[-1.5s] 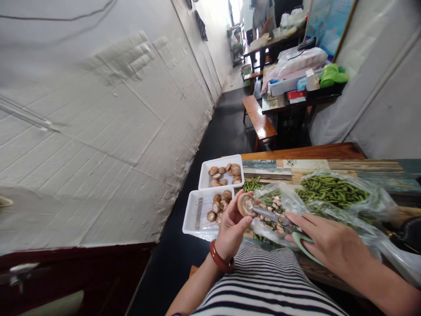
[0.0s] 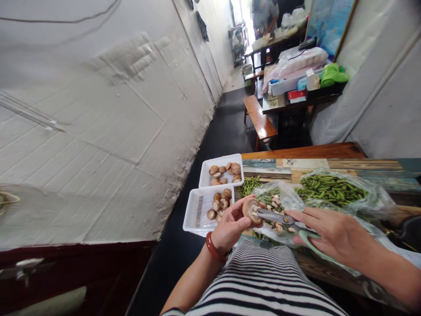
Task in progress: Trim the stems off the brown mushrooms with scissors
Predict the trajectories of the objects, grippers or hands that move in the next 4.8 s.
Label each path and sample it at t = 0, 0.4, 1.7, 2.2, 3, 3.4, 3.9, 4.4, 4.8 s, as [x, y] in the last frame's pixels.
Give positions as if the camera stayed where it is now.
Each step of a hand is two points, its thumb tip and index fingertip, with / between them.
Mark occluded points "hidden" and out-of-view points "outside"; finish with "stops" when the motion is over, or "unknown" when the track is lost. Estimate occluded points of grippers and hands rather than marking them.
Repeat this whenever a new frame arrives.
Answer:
green-handled scissors: [295, 226] [295, 232] [299, 231] [279, 239] [286, 237] [287, 231] [284, 220] [289, 217] [291, 216]
brown mushroom: [253, 211] [253, 207] [246, 207] [241, 205] [242, 203] [242, 204] [243, 209] [247, 208] [248, 208]
left hand: [251, 222]/[255, 197] [255, 222]/[254, 193] [245, 214]/[247, 197] [251, 219]/[239, 193] [250, 217]/[239, 191] [243, 216]/[242, 192] [243, 220]/[243, 194] [246, 220]/[248, 195] [245, 218]/[252, 195]
right hand: [299, 230]/[288, 215] [295, 241]/[283, 223] [293, 237]/[293, 225] [279, 248]/[272, 227] [275, 240]/[272, 230] [285, 238]/[281, 220] [303, 221]/[283, 210] [309, 217]/[288, 208] [313, 215]/[291, 211]

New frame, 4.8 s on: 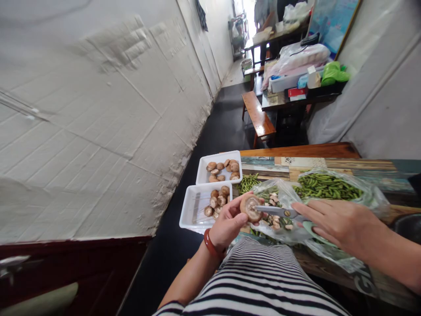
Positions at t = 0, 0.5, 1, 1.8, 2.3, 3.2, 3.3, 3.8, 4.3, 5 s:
green-handled scissors: [293, 216] [331, 226] [304, 239] [297, 237] [294, 235] [296, 238] [295, 235] [294, 233] [297, 238] [306, 230]
left hand: [249, 219]/[254, 194] [250, 220]/[250, 194] [265, 226]/[249, 193] [258, 223]/[248, 192] [259, 223]/[249, 194] [259, 227]/[249, 192] [258, 227]/[249, 191] [260, 227]/[251, 190] [257, 224]/[250, 190] [253, 215]/[251, 199]
right hand: [316, 216]/[294, 211] [313, 226]/[308, 207] [301, 246]/[295, 226] [296, 244]/[290, 225] [296, 244]/[287, 225] [294, 243]/[287, 224] [296, 243]/[289, 221] [300, 238]/[289, 219] [293, 238]/[286, 222] [294, 230]/[294, 216]

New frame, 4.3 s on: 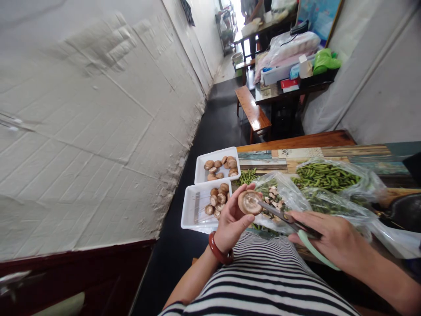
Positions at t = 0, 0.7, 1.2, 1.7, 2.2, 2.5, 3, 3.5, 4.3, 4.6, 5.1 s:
green-handled scissors: [297, 230] [305, 221] [305, 223] [296, 219] [281, 213] [271, 210] [265, 208] [257, 204] [270, 202] [280, 205] [289, 210]
brown mushroom: [251, 203] [247, 206] [254, 203] [225, 205] [218, 201] [214, 199] hidden hidden hidden [220, 200] [220, 200]
brown mushroom: [233, 173] [233, 173] [233, 173] [233, 173] [233, 173] [233, 173] [233, 173] [231, 173] [232, 176] [239, 183] [243, 191]
left hand: [255, 220]/[247, 186] [252, 211]/[249, 194] [248, 191]/[257, 192] [230, 203]/[230, 205] unknown
right hand: [293, 230]/[285, 215] [294, 222]/[293, 208] [296, 225]/[295, 211] [298, 226]/[296, 213] unknown

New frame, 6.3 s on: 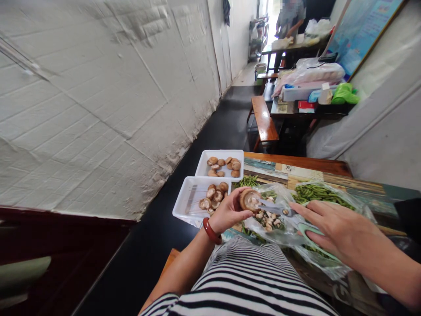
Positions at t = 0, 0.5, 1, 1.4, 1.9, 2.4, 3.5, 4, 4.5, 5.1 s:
green-handled scissors: [292, 216] [290, 213] [292, 216] [291, 215] [294, 214] [302, 221] [294, 224] [294, 222] [292, 221] [306, 234]
brown mushroom: [250, 200] [252, 202] [255, 203] [253, 205] [256, 212] [250, 204] [254, 202] stops
left hand: [257, 218]/[254, 190] [257, 217]/[254, 191] [260, 219]/[259, 194] [258, 220]/[255, 194] [247, 206]/[255, 200] [250, 218]/[249, 187] [260, 215]/[253, 187] [265, 217]/[255, 186] [269, 217]/[253, 183] [266, 220]/[254, 186]
right hand: [310, 224]/[290, 206] [307, 220]/[288, 205] [313, 218]/[291, 210] [311, 219]/[290, 209] [317, 214]/[293, 207] [311, 231]/[298, 209] [299, 233]/[291, 215] [313, 229]/[295, 217] [308, 228]/[292, 213] [298, 234]/[293, 222]

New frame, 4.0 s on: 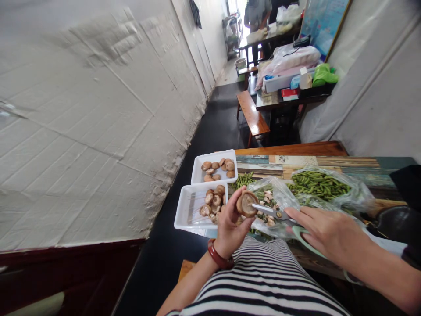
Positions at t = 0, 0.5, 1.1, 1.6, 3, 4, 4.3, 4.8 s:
green-handled scissors: [285, 219] [284, 218] [301, 228] [294, 220] [279, 206] [283, 217] [287, 214] [287, 211]
brown mushroom: [247, 205] [246, 203] [248, 205] [252, 208] [261, 207] [246, 206] [246, 205] [250, 208]
left hand: [255, 219]/[241, 189] [257, 220]/[240, 187] [256, 223]/[242, 189] [256, 224]/[248, 193] [257, 212]/[258, 214] [246, 213]/[244, 192] [248, 213]/[246, 197] [251, 217]/[251, 196]
right hand: [305, 223]/[286, 214] [300, 223]/[282, 210] [293, 230]/[287, 218] [284, 222]/[284, 211] [261, 213]/[269, 199] [291, 225]/[281, 208] [304, 218]/[285, 205] [305, 212]/[283, 203]

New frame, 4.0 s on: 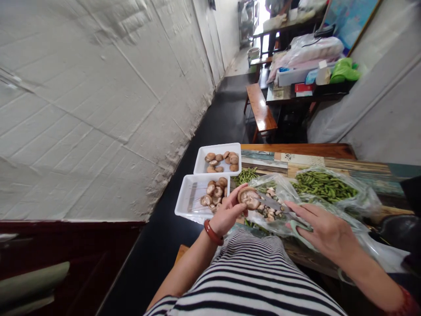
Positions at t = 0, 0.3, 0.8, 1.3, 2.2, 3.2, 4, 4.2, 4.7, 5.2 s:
green-handled scissors: [287, 212] [292, 210] [291, 207] [290, 208] [293, 221] [285, 221] [270, 230] [257, 226] [248, 214] [242, 210]
brown mushroom: [249, 198] [249, 197] [253, 201] [256, 205] [247, 194] [249, 194] [205, 204] [210, 205] [203, 200] [203, 200]
left hand: [250, 205]/[249, 184] [252, 206]/[250, 189] [254, 209]/[255, 189] [259, 211]/[260, 193] [252, 203]/[254, 184] [250, 200]/[246, 186] [206, 202]/[207, 197] [207, 205]/[210, 198] [221, 202]/[221, 188] [210, 178]/[211, 173]
right hand: [294, 221]/[286, 204] [309, 215]/[290, 201] [310, 210]/[288, 199] [310, 206]/[290, 201] [290, 226]/[285, 212] [286, 226]/[282, 210] [265, 228]/[264, 220] [254, 227]/[254, 221] [243, 217]/[244, 211] [236, 211]/[239, 207]

